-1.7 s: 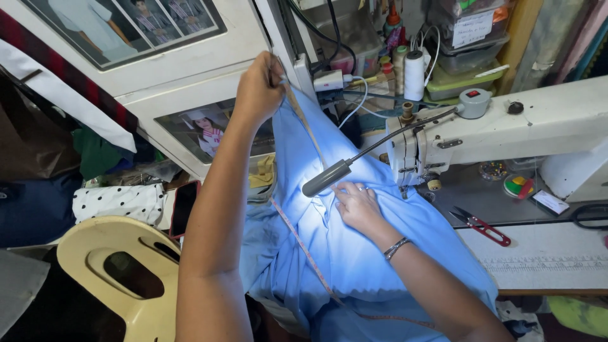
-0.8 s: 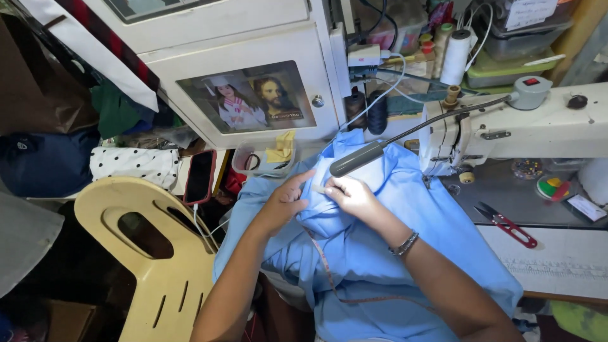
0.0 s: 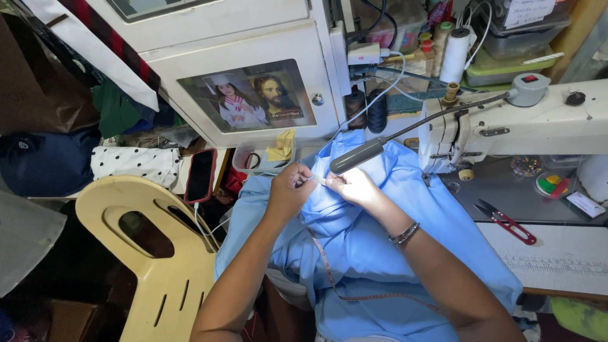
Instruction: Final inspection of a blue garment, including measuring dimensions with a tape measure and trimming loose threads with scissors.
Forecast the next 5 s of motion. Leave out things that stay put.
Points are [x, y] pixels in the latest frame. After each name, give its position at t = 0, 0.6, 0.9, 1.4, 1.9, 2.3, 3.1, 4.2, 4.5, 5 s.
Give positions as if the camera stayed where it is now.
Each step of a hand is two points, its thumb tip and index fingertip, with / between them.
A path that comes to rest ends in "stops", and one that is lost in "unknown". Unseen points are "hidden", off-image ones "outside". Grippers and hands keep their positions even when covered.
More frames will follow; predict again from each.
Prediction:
light blue garment: [361, 242] [355, 231] [349, 215] [359, 206] [371, 205] [371, 208] [370, 207] [367, 211] [364, 213] [365, 223]
tape measure: [326, 263] [325, 254] [383, 229] [400, 220] [414, 236] [407, 233] [400, 231] [411, 250] [410, 247] [407, 253]
left hand: [313, 182]/[311, 177] [302, 113]/[306, 115] [306, 52]/[319, 40] [313, 35]/[323, 18] [335, 12]/[353, 16] [345, 2]/[357, 12] [344, 10]/[357, 7] [349, 17]/[359, 19] [335, 37]/[349, 34] [342, 174]/[349, 173]
right hand: [328, 180]/[328, 183] [346, 170]/[341, 158] [372, 172]/[360, 158] [390, 175]/[387, 151] [387, 171]/[380, 152] [383, 174]/[377, 160] [372, 186]/[366, 171] [380, 194]/[369, 176] [382, 193]/[368, 167] [370, 192]/[367, 187]

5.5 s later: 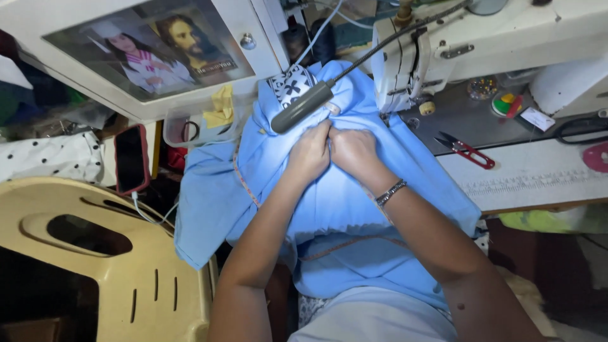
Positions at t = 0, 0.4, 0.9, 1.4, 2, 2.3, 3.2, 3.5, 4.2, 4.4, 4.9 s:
light blue garment: [331, 195] [328, 196] [332, 201] [333, 201] [332, 207] [328, 203] [325, 201] [326, 203] [327, 198] stops
tape measure: [347, 244] [345, 250] [352, 177] [363, 208] [357, 200] [354, 192] [352, 188] [369, 222] [351, 206] [346, 203] [345, 204]
left hand: [325, 140]/[330, 122] [321, 138]/[330, 124] [324, 141]/[335, 134] [331, 142]/[335, 133] [339, 152]/[334, 133] [337, 147]/[332, 129] [334, 138]/[328, 119] [342, 185]/[346, 166] [328, 159]/[336, 136] [326, 149]/[331, 126] [327, 152]/[329, 136]
right hand: [331, 140]/[331, 142] [335, 141]/[328, 137] [373, 211]/[366, 190] [390, 261]/[391, 251] [372, 223]/[359, 212] [367, 214]/[357, 203] [369, 220]/[358, 210] [364, 212]/[355, 200] [336, 159]/[329, 152] [334, 146]/[327, 143] [333, 142]/[325, 134]

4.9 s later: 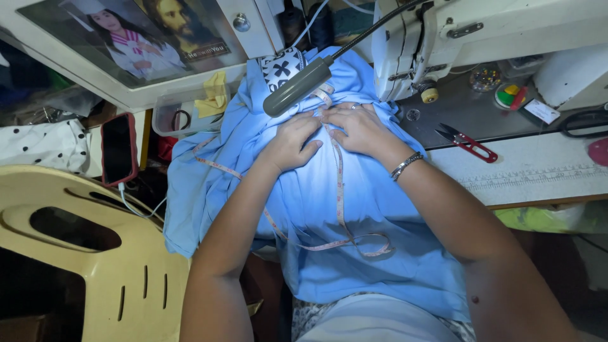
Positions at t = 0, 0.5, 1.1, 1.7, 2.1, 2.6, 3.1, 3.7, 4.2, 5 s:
light blue garment: [323, 185] [321, 187] [318, 191] [321, 187] [322, 185] [322, 186] [317, 193] [310, 183] [312, 181] [311, 173]
tape measure: [340, 195] [342, 201] [343, 211] [371, 220] [372, 226] [372, 227] [373, 237] [369, 223] [365, 215] [361, 197]
left hand: [323, 140]/[326, 124] [328, 146]/[329, 129] [328, 145]/[331, 129] [324, 147]/[330, 130] [330, 149]/[330, 130] [341, 158]/[330, 131] [342, 159]/[329, 132] [335, 138]/[327, 118] [328, 125]/[324, 105] [280, 186]/[272, 158]
right hand: [329, 130]/[322, 121] [330, 131]/[320, 118] [358, 257]/[344, 239] [399, 290]/[390, 284] [391, 298]/[389, 292] [397, 298]/[404, 302] [360, 207]/[347, 190] [351, 193]/[340, 176] [342, 175]/[330, 159] [327, 130]/[325, 131]

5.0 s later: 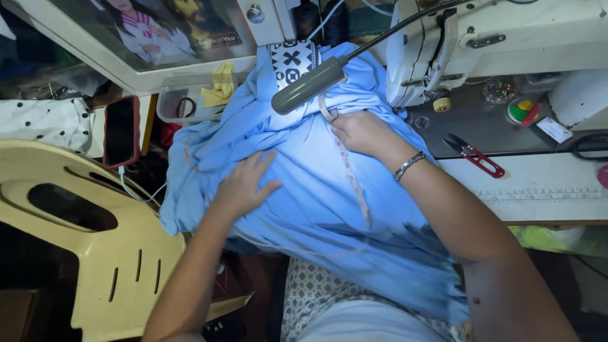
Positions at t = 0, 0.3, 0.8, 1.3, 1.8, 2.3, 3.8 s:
light blue garment: [313, 171] [305, 167] [310, 178] [314, 185] stops
tape measure: [361, 199] [337, 196] [341, 196] [342, 195] [340, 196] [338, 203] [331, 198]
left hand: [281, 182]/[275, 153] [259, 152]/[256, 129] [328, 142]/[336, 128] [336, 155]/[338, 138] [336, 162]/[337, 139] [335, 163]/[336, 139] [330, 157]/[334, 134]
right hand: [333, 129]/[331, 130] [325, 118]/[325, 120] [324, 113]/[324, 114] [324, 108]/[324, 110] [321, 106]/[323, 107] [380, 173]/[393, 169] [390, 170]/[392, 153]

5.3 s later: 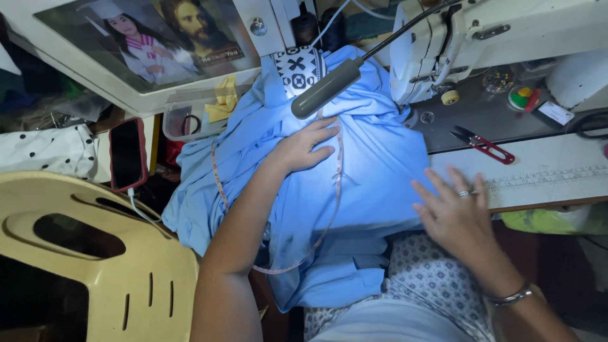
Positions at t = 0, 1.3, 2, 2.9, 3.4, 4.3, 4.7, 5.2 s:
light blue garment: [313, 181] [313, 185] [316, 183] [309, 180] [309, 171] [301, 182] stops
tape measure: [337, 199] [348, 212] [350, 216] [347, 220] [346, 204] [344, 198] [366, 217] [358, 217]
left hand: [333, 148]/[340, 131] [328, 147]/[339, 130] [336, 150]/[339, 130] [336, 145]/[332, 120] [338, 112]/[331, 97] [329, 238]/[320, 237] [402, 317]/[396, 319] [358, 214]/[346, 179]
right hand: [417, 205]/[415, 184] [348, 251]/[343, 244] [355, 265]/[350, 265] [342, 196]/[334, 179] [336, 159]/[327, 145] [333, 143]/[327, 136] stops

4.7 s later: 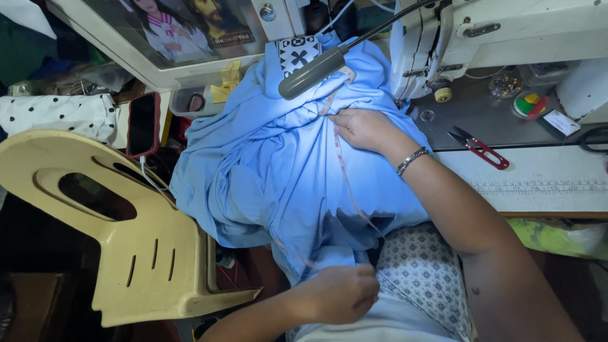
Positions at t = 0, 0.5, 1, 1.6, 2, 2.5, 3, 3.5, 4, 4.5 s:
left hand: [371, 294]/[366, 296] [346, 196]/[340, 161] [342, 186]/[344, 172] [349, 194]/[340, 161] [346, 186]/[342, 162] stops
right hand: [336, 127]/[327, 116] [334, 128]/[329, 120] [334, 128]/[330, 120] [334, 126]/[330, 118] [334, 126]/[330, 119] [337, 129]/[328, 113] [373, 215]/[357, 204] [450, 176]/[448, 168] [533, 100]/[540, 106] [530, 105]/[542, 105]

